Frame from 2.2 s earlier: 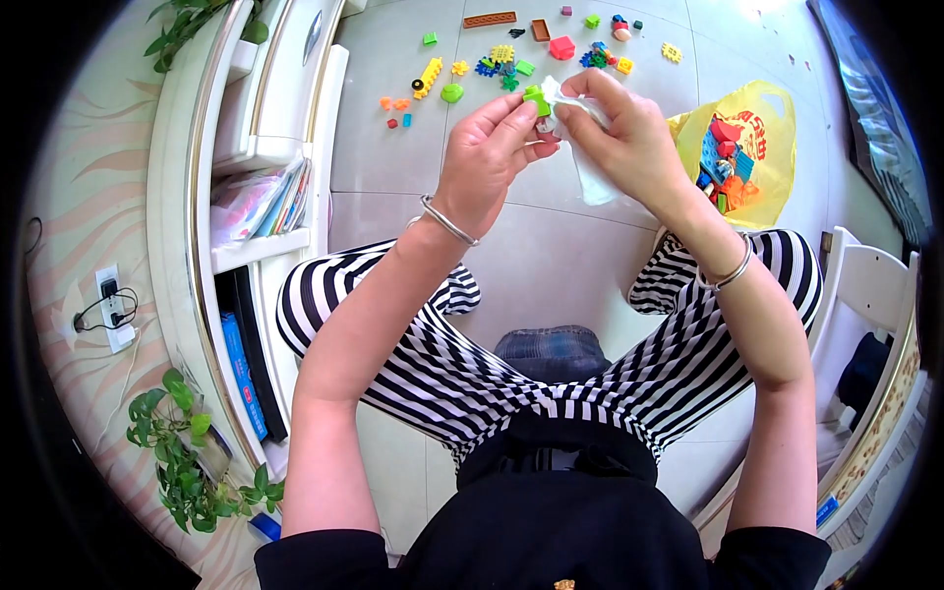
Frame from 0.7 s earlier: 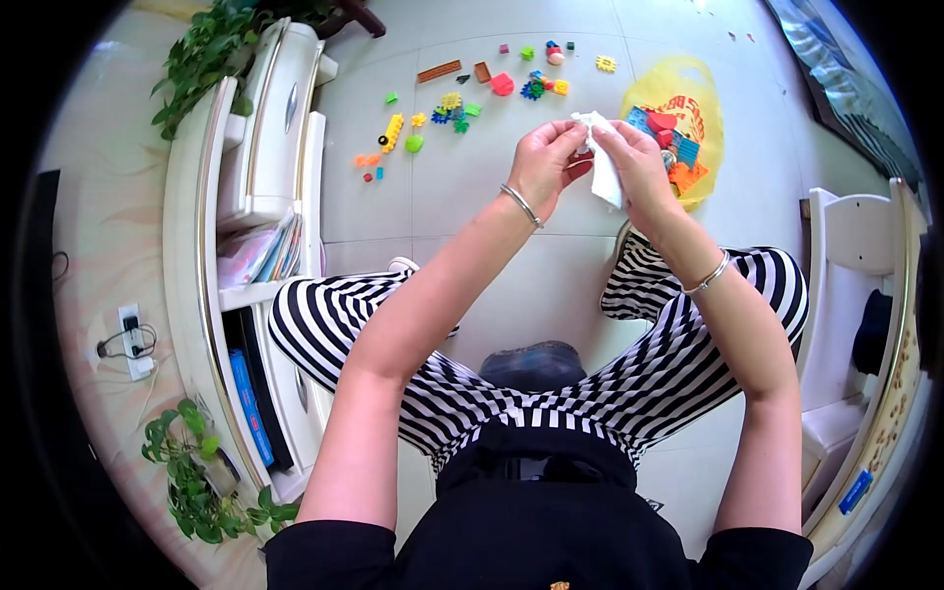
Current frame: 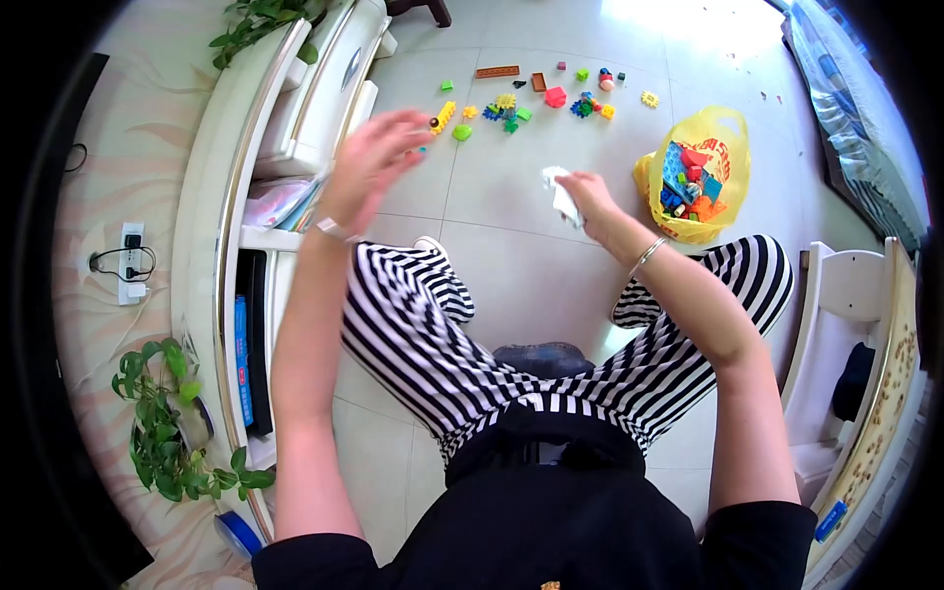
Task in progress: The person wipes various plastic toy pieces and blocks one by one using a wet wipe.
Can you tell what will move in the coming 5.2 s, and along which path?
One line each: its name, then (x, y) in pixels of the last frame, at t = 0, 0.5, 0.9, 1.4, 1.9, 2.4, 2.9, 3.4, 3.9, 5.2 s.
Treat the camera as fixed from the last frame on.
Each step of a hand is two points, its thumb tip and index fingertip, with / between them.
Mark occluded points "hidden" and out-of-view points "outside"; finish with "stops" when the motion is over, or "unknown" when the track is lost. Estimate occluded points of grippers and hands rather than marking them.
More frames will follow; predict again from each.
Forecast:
white wet wipe: (562, 196) (575, 355) (575, 369) (574, 283) (603, 165) (734, 198) (700, 167) (657, 133) (599, 97) (538, 136)
dark padded stool: (541, 361) (539, 363) (534, 368) (529, 289) (538, 287) stops
yellow plastic bag of toys: (695, 176) (695, 176) (695, 176) (695, 176) (695, 176) (704, 177) (693, 128) (689, 117) stops
dark green leaf-shaped toy piece: (510, 125) (510, 125) (510, 125) (510, 125) (510, 125) (510, 125) (510, 125) (510, 125) (510, 125) (530, 116)
left hand: (404, 125)/(414, 111) (435, 393)/(444, 394) (431, 404)/(437, 409) (412, 353)/(421, 360) (307, 166)/(313, 161) (685, 137)/(665, 125) (666, 82)/(655, 82) (638, 87)/(635, 63) (572, 85)/(570, 84) (521, 130)/(519, 132)
right hand: (557, 174)/(553, 179) (572, 358)/(569, 353) (567, 369)/(566, 372) (569, 271)/(569, 281) (600, 140)/(602, 145) (732, 175)/(731, 179) (732, 124)/(731, 126) (696, 160)/(698, 162) (583, 74)/(589, 85) (537, 119)/(534, 124)

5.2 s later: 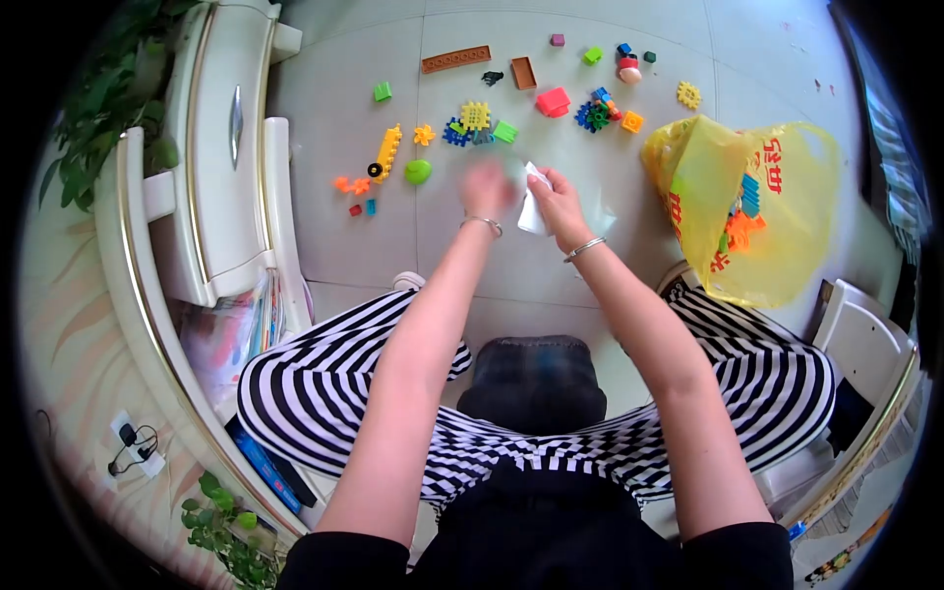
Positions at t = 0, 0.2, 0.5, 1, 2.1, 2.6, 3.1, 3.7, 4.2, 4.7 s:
white wet wipe: (533, 202) (549, 217) (608, 352) (532, 366) (528, 367) (577, 316) (598, 349) (588, 341) (569, 346) (564, 360)
dark green leaf-shaped toy piece: (520, 195) (528, 204) (556, 317) (538, 338) (519, 328) (524, 314) (481, 298) (501, 323) (498, 331) (511, 328)
left hand: (504, 168)/(500, 165) (522, 190)/(522, 181) (550, 326)/(556, 299) (540, 354)/(545, 328) (509, 339)/(507, 321) (508, 331)/(504, 314) (458, 307)/(476, 301) (467, 335)/(511, 302) (471, 333)/(498, 328) (480, 332)/(502, 322)
right hand: (530, 175)/(524, 177) (541, 193)/(542, 180) (586, 319)/(596, 293) (547, 375)/(558, 353) (556, 379)/(562, 362) (578, 336)/(598, 313) (574, 323)/(576, 308) (569, 314)/(567, 300) (548, 334)/(574, 320) (551, 346)/(574, 334)

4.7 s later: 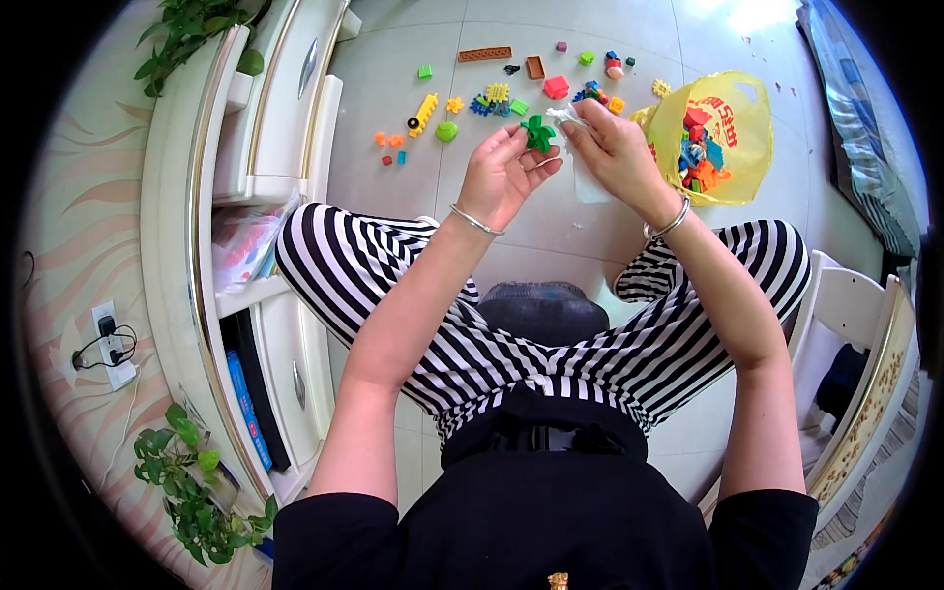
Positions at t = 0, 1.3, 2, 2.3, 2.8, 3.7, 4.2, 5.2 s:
white wet wipe: (577, 150) (595, 162) (593, 165) (591, 173) (597, 181) (588, 178) (550, 171) (572, 166)
dark green leaf-shaped toy piece: (538, 134) (548, 148) (552, 150) (546, 140) (553, 165) (546, 162) (534, 153) (531, 162)
left hand: (519, 130)/(533, 127) (532, 133)/(542, 132) (537, 137)/(552, 138) (555, 148)/(566, 129) (561, 174)/(568, 127) (540, 154)/(566, 128) (523, 140)/(539, 125) (522, 131)/(543, 133)
right hand: (567, 130)/(581, 132) (576, 133)/(578, 124) (575, 143)/(578, 132) (571, 144)/(573, 131) (575, 151)/(573, 137) (571, 154)/(568, 140) (556, 179)/(553, 164) (569, 167)/(569, 152)

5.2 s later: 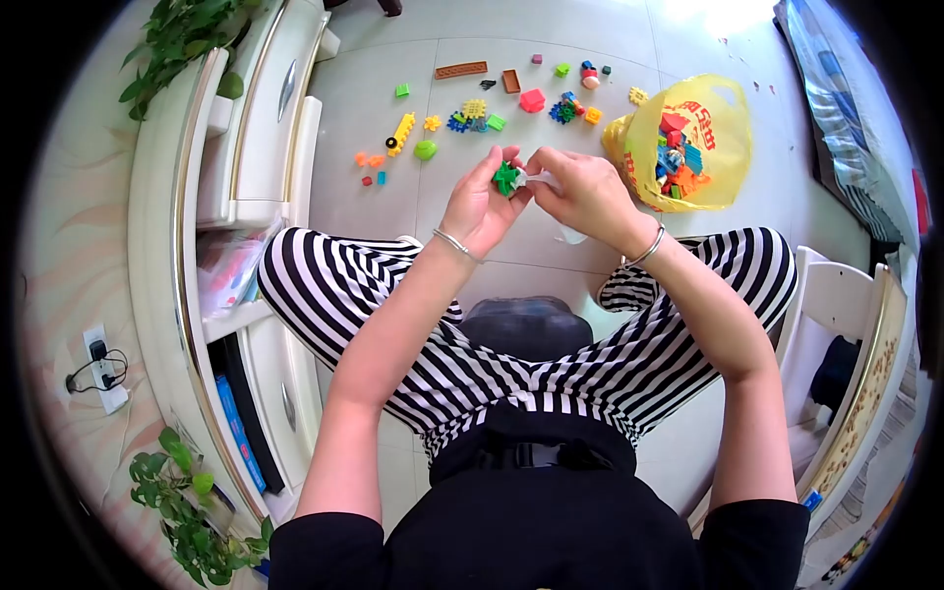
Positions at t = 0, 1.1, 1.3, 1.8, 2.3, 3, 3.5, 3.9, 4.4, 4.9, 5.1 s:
white wet wipe: (543, 183) (697, 173) (667, 164) (523, 152) (486, 130) (509, 121) (548, 157) (504, 153) (514, 134) (502, 151) (517, 126)
dark green leaf-shaped toy piece: (506, 178) hidden hidden (671, 191) stops
yellow square waffle block: (475, 109) (475, 109) (475, 109) (475, 109) (475, 109) (478, 102) (508, 144) (506, 172) (502, 158) (510, 176) (514, 162)
left hand: (493, 150)/(514, 151) (689, 149)/(692, 140) (659, 134)/(666, 129) (508, 132)/(515, 124) (460, 115)/(460, 115) (475, 98)/(480, 96) (498, 141)/(521, 118) (492, 144)/(533, 134) (474, 139)/(513, 120) (490, 142)/(527, 134) (487, 139)/(529, 133)
right hand: (540, 184)/(539, 169) (706, 149)/(704, 149) (669, 133)/(668, 132) (514, 129)/(517, 128) (485, 109)/(488, 113) (497, 102)/(498, 105) (539, 160)/(546, 145) (513, 156)/(519, 146) (531, 141)/(534, 133) (517, 157)/(524, 145) (534, 132)/(542, 125)

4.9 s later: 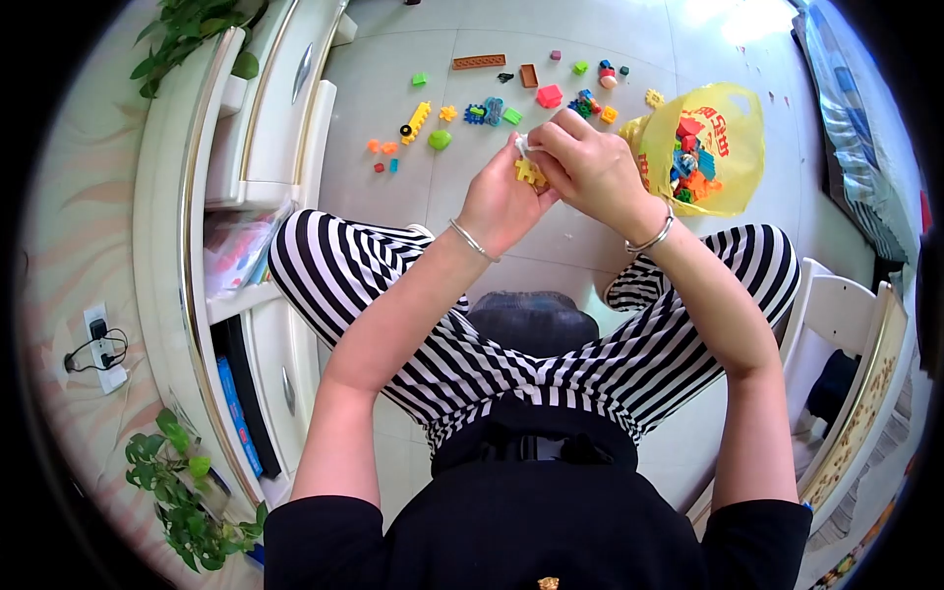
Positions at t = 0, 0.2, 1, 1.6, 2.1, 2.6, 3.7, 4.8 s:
white wet wipe: (525, 145) (542, 121) (558, 129) (543, 149) (544, 140) (545, 176) (728, 192) (554, 128)
yellow square waffle block: (531, 170) (535, 156) (531, 146) (534, 175) (532, 166) (514, 157) (711, 161) hidden
left hand: (513, 135)/(550, 129) (510, 132)/(552, 128) (503, 124)/(543, 119) (515, 130)/(557, 135) (504, 121)/(547, 127) (485, 126)/(525, 132) (712, 154)/(708, 142) (516, 135)/(520, 142)
right hand: (540, 151)/(548, 140) (559, 128)/(567, 121) (572, 135)/(580, 125) (549, 156)/(556, 145) (557, 150)/(561, 139) (555, 182)/(559, 169) (741, 167)/(736, 168) (550, 102)/(551, 106)

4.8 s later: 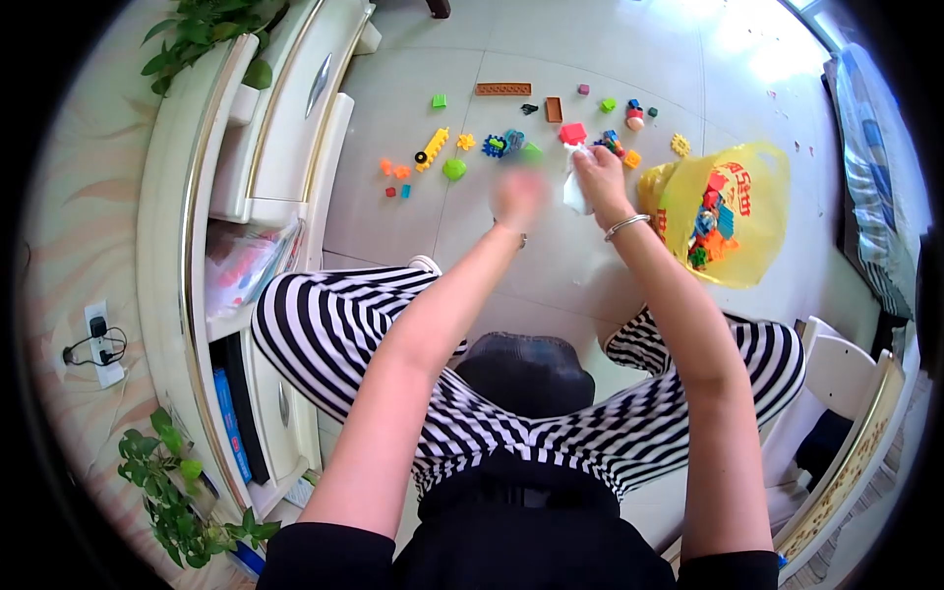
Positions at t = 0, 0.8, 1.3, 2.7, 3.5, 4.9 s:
white wet wipe: (575, 180) (522, 192) (557, 216) (580, 287) (614, 246) (591, 266)
teal and grey toy car: (512, 142) (515, 152) (538, 168) (551, 233) (567, 239) (555, 235)
left hand: (535, 180)/(538, 187) (518, 158)/(516, 161) (525, 174)/(526, 169) (542, 229)/(556, 216) (560, 240)/(566, 206) (525, 198)/(568, 208)
right hand: (574, 151)/(574, 155) (517, 164)/(520, 165) (540, 183)/(541, 184) (560, 272)/(565, 256) (595, 210)/(606, 195) (583, 241)/(589, 225)

